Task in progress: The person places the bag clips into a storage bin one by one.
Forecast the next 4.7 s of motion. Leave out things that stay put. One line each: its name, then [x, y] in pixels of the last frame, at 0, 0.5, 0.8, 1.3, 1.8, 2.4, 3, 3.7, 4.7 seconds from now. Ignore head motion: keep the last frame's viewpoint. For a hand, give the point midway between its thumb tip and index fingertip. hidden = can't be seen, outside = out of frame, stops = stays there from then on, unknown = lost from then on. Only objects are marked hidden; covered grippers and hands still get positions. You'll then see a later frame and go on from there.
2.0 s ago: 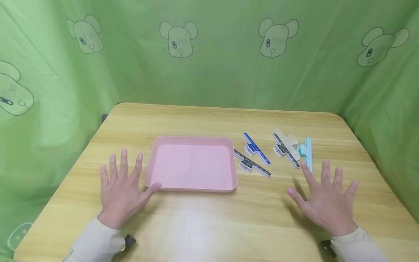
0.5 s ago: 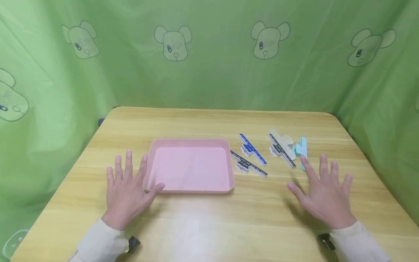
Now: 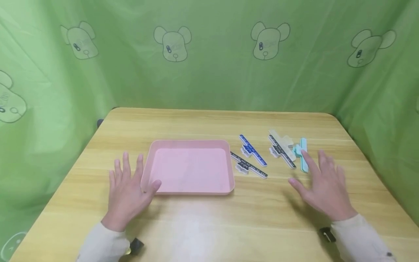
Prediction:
right hand: [305, 163] [304, 158] [310, 153] [310, 147] [305, 140] [300, 139] [297, 141] [293, 140] [291, 137]

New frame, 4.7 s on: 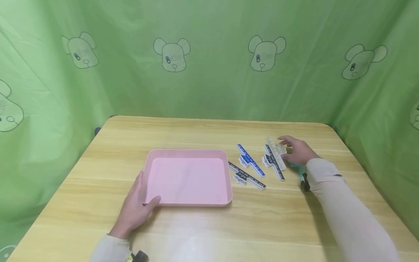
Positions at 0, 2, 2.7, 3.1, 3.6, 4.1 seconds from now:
translucent pale yellow bag clip: [278, 153] [273, 148] [266, 150] [263, 150] [260, 151] [257, 151]
right hand: [289, 146] [287, 144] [280, 146] [277, 146] [274, 147] [271, 148]

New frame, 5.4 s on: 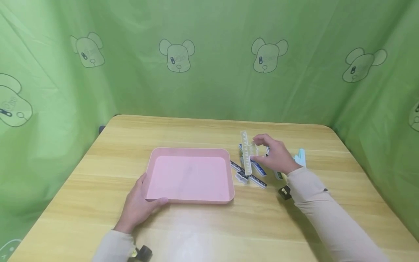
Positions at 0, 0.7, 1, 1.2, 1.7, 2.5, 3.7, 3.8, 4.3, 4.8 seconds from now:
translucent pale yellow bag clip: [248, 152] [244, 155] [242, 155] [240, 155] [235, 157] [230, 159] [223, 163] [223, 163] [222, 166] [220, 168]
right hand: [262, 148] [257, 151] [255, 151] [254, 151] [249, 152] [243, 155] [235, 158] [235, 159] [235, 161] [232, 163]

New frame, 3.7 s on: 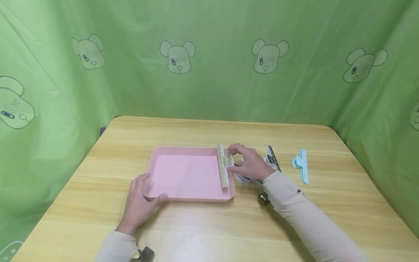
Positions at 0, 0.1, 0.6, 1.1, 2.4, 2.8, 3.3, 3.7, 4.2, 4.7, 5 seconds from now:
translucent pale yellow bag clip: [224, 164] [224, 164] [223, 167] [222, 168] [220, 170] [220, 171] stops
right hand: [236, 159] [236, 160] [236, 161] [233, 164] [230, 163] [229, 163] [229, 167] stops

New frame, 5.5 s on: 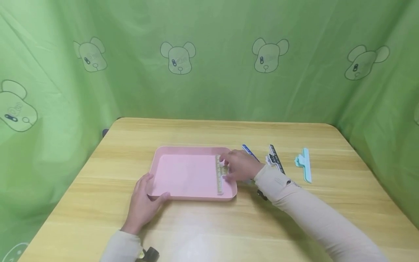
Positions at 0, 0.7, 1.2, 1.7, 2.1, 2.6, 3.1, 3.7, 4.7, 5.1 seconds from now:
right hand: [232, 169] [233, 166] [238, 157] [245, 154] [252, 152] [259, 152] [268, 152] [274, 156] stops

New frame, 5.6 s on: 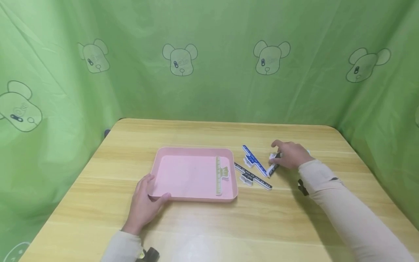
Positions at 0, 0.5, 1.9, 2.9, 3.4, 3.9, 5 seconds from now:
black bag clip: [276, 162] [277, 161] [271, 167] [271, 166] [271, 163] [269, 161] [258, 158]
right hand: [280, 154] [281, 157] [284, 160] [282, 164] [283, 161] [280, 158] [271, 157]

